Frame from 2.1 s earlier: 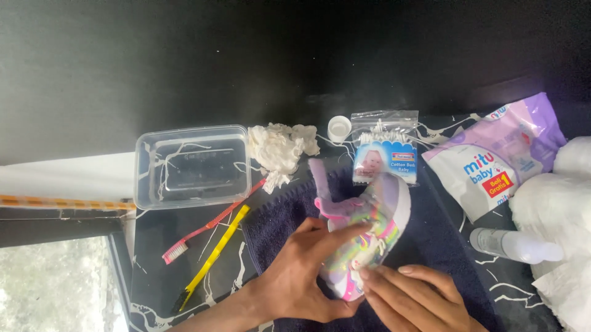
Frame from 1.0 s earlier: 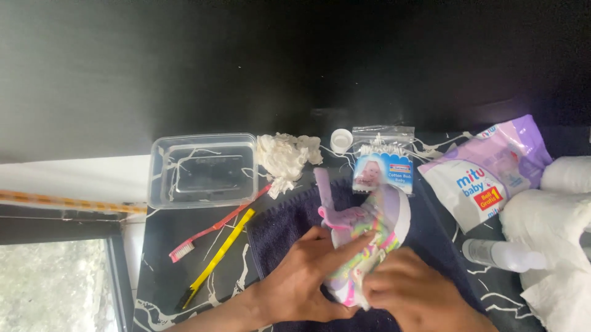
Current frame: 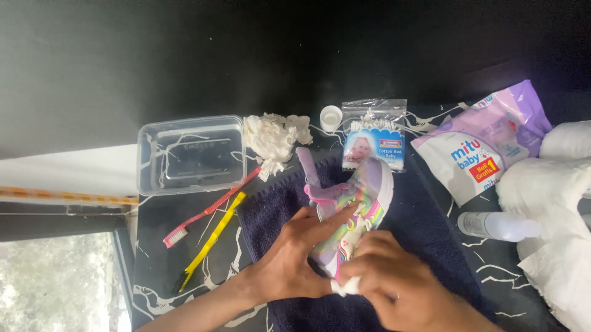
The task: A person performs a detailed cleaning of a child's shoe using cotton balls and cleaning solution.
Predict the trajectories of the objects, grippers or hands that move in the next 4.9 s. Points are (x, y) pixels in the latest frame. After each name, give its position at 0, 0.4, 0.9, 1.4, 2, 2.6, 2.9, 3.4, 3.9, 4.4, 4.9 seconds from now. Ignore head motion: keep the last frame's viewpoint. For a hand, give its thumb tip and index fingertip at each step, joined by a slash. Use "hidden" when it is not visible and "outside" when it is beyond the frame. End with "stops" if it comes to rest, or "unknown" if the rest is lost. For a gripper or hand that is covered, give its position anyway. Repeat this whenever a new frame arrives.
small white cotton wad: (346, 286) (404, 246) (420, 260) (398, 250) (361, 240) (356, 246) (353, 246) (353, 245) (361, 241) (359, 243) (356, 242)
right hand: (358, 280)/(365, 290) (410, 246)/(404, 232) (426, 244)/(436, 248) (402, 256)/(415, 244) (368, 252)/(363, 251) (354, 249)/(347, 250) (369, 276)/(355, 260) (355, 258)/(353, 255) (384, 261)/(363, 246) (364, 263)/(361, 251) (365, 242)/(357, 242)

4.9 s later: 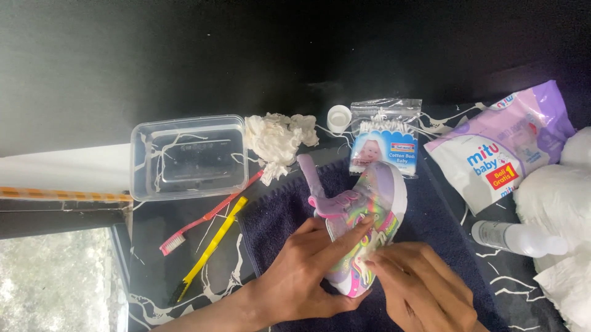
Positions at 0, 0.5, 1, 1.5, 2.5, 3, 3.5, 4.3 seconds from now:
small white cotton wad: (368, 260) (363, 265) (386, 265) (363, 260) (387, 243) (371, 286) (415, 284) (370, 273)
right hand: (378, 261)/(370, 260) (371, 279)/(367, 278) (370, 276)/(386, 287) (373, 269)/(379, 278) (400, 236)/(404, 264) (376, 294)/(376, 303) (405, 296)/(428, 315) (380, 295)/(376, 285)

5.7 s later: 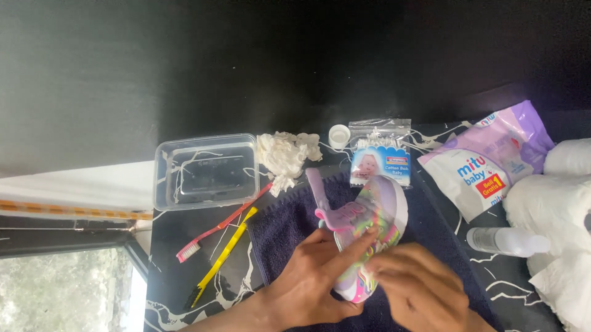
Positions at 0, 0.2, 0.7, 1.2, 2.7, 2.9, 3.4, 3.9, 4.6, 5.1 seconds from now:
small white cotton wad: (369, 270) (384, 287) (401, 266) (389, 292) (394, 291) (393, 294) (402, 282) (401, 278) (477, 238) (437, 248)
left hand: (357, 296)/(371, 230) (357, 288)/(364, 221) (354, 296)/(369, 227) (355, 298)/(370, 224) (355, 291)/(374, 229) (354, 293)/(374, 228) (355, 289)/(376, 230) (361, 289)/(375, 233) (367, 287)/(382, 266) (377, 295)/(383, 297)
right hand: (375, 274)/(380, 278) (364, 275)/(371, 276) (376, 257)/(389, 258) (368, 278)/(378, 281) (372, 284)/(379, 283) (369, 285)/(376, 285) (373, 265)/(382, 270) (374, 258)/(381, 262) (479, 238)/(484, 253) (440, 246)/(422, 233)

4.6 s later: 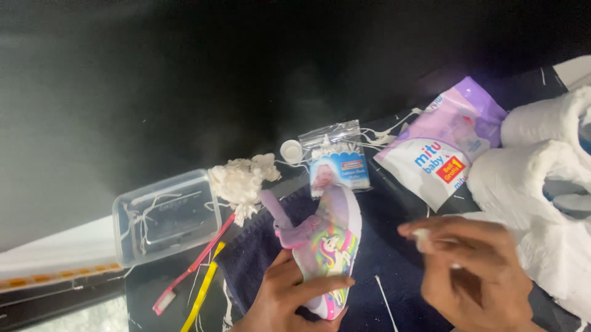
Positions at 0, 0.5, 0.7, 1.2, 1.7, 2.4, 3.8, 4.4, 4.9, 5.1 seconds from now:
child's lilac unicorn shoe: (328, 249) (332, 246) (332, 249) (334, 251) (339, 254) (340, 256) (339, 249) (346, 256) (337, 254) (328, 251)
small white cotton wad: (424, 240) (391, 256) (373, 261) (368, 265) (369, 282) (360, 291) (362, 260) (369, 266) (438, 255) (434, 246)
left hand: (340, 304)/(346, 282) (348, 312)/(353, 314) (348, 306)/(352, 314) (345, 322)/(353, 325) (351, 317)/(355, 326) (345, 317)/(354, 326) (348, 311)/(354, 319) (344, 294)/(338, 291) (349, 320)/(357, 321) (344, 308)/(350, 315)
right hand: (427, 238)/(431, 255) (395, 252)/(373, 243) (384, 259)/(368, 245) (378, 261)/(369, 259) (364, 280)/(363, 262) (355, 296)/(353, 283) (364, 264)/(365, 279) (379, 260)/(385, 293) (435, 253)/(463, 270) (435, 246)/(456, 260)

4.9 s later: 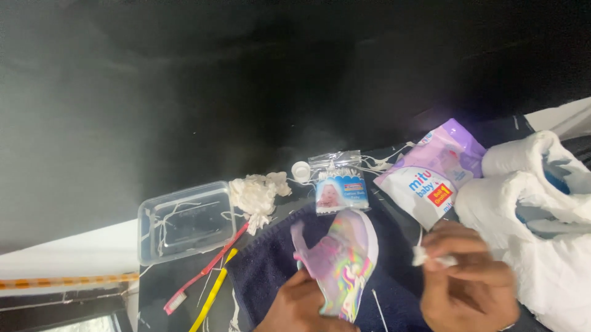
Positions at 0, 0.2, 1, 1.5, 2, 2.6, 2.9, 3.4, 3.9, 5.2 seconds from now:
small white cotton wad: (430, 257) (427, 251) (356, 284) (335, 291) (334, 292) (348, 288) (345, 289) (339, 291) (354, 308) hidden
left hand: (352, 325)/(359, 327) (347, 316)/(353, 320) (348, 314)/(354, 322) (347, 319)/(351, 321) (350, 316)/(352, 320) (344, 318)/(352, 324) (344, 316)/(351, 322) (342, 316)/(349, 322) (338, 314)/(354, 321) (350, 313)/(358, 321)
right hand: (428, 256)/(450, 269) (428, 251)/(445, 262) (354, 280)/(351, 279) (341, 302)/(342, 297) (339, 299)/(340, 295) (348, 285)/(344, 282) (341, 307)/(337, 295) (336, 296)/(336, 293) (332, 300)/(338, 291) (433, 228)/(417, 215)

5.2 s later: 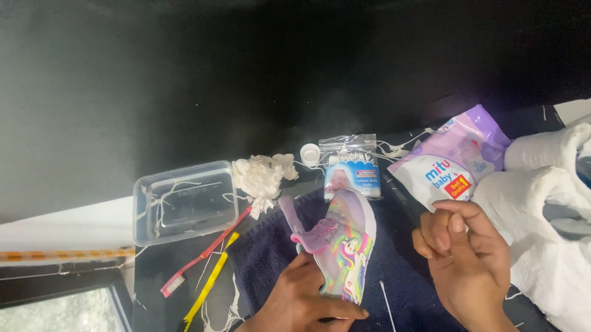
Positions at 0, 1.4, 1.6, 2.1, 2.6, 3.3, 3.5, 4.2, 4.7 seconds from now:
small white cotton wad: hidden (395, 241) (392, 240) (391, 246) (366, 257) (339, 289) (344, 282) (344, 291) (345, 234)
left hand: (354, 306)/(363, 315) (353, 305)/(363, 314) (352, 305)/(361, 314) (353, 307)/(362, 314) (352, 305)/(361, 314) (343, 307)/(348, 314) (344, 305)/(356, 312) (353, 321)/(356, 320) (349, 299)/(345, 316)
right hand: (452, 224)/(436, 209) (391, 249)/(382, 227) (392, 244)/(385, 233) (388, 250)/(382, 241) (376, 259)/(369, 258) (347, 304)/(348, 307) (353, 294)/(352, 296) (356, 300)/(352, 301) (360, 233)/(354, 243)

